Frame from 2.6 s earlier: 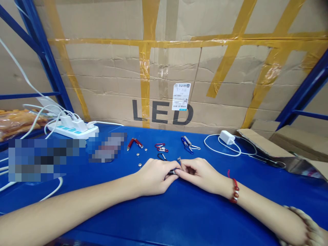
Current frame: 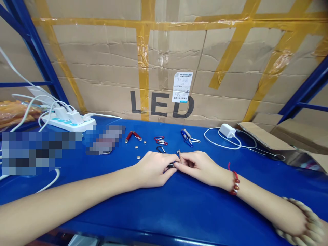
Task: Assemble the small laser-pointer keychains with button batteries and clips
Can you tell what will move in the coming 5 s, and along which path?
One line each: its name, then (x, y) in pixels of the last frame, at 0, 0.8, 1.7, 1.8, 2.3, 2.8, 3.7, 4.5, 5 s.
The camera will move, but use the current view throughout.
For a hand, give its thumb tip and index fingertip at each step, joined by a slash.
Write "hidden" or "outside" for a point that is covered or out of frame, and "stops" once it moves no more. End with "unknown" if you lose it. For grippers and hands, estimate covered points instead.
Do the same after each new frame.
black laser pointer body: (171, 165) (170, 166) (174, 159) (175, 157) (173, 153) (173, 156) (157, 140) stops
left hand: (175, 168)/(178, 167) (175, 169)/(178, 168) (177, 161)/(182, 163) (176, 159)/(182, 161) (174, 153)/(178, 155) (174, 157)/(175, 160) (163, 144)/(160, 140) (159, 147)/(164, 142) (159, 146)/(160, 142)
right hand: (175, 164)/(189, 169) (174, 165)/(189, 170) (175, 159)/(184, 166) (176, 155)/(183, 165) (179, 153)/(177, 151) (178, 154)/(178, 154) (180, 151)/(178, 152) (179, 153)/(176, 154) (176, 161)/(174, 149)

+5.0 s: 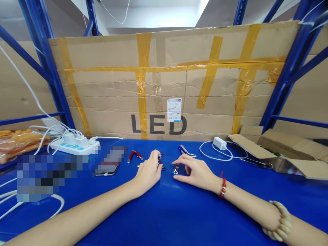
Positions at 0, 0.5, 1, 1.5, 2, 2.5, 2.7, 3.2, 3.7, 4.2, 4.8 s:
black laser pointer body: (159, 159) (159, 158) (158, 158) (158, 162) (162, 162) (169, 171) (168, 171) (169, 172) stops
left hand: (160, 164)/(161, 159) (159, 163)/(160, 160) (158, 164)/(160, 160) (160, 164)/(158, 161) (160, 163)/(163, 162) (172, 169)/(171, 174) (172, 171)/(171, 175) (174, 173)/(173, 176) stops
right hand: (175, 176)/(173, 166) (177, 171)/(173, 170) (177, 171)/(173, 170) (177, 171)/(173, 170) (177, 171)/(173, 170) (177, 173)/(171, 169) (176, 176)/(172, 172) (176, 176)/(174, 177) (175, 179)/(175, 179) (175, 177)/(174, 176) (176, 173)/(174, 175)

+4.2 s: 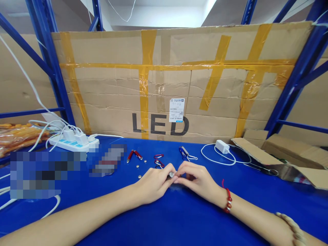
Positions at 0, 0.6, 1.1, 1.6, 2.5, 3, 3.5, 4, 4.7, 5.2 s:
right hand: (175, 180)/(174, 179) (177, 177)/(174, 178) (177, 176)/(174, 178) (176, 177)/(174, 178) (176, 178)/(174, 179) (175, 180)/(174, 181) (175, 181)/(175, 181) (175, 183)/(175, 182) (174, 183)/(175, 184) (174, 185)/(176, 186)

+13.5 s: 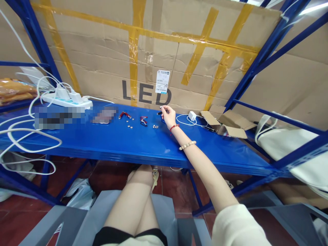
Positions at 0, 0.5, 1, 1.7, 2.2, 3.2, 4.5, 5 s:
black laser pointer body: (160, 112) (159, 115) (143, 117) (140, 123) (146, 117) (144, 123) stops
small end cap with metal chain: (155, 126) (155, 126) (150, 124) (143, 121) (148, 116) (150, 120) stops
right hand: (161, 106)/(161, 108) (158, 106)/(158, 108) (143, 113)/(144, 116) (142, 120)/(144, 122) (149, 115)/(149, 118) (150, 120)/(152, 124) stops

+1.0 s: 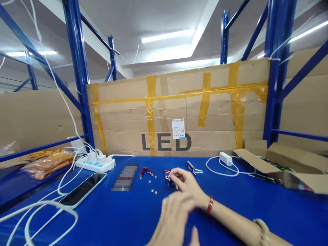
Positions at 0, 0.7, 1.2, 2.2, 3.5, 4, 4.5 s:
black laser pointer body: (171, 178) (167, 187) (173, 178) (172, 186) stops
small end cap with metal chain: (183, 191) (172, 186) (176, 176) (179, 183) stops
right hand: (170, 174)/(170, 176) (170, 184)/(172, 186) (177, 174)/(176, 176) (180, 183)/(183, 187) (177, 182)/(183, 188) stops

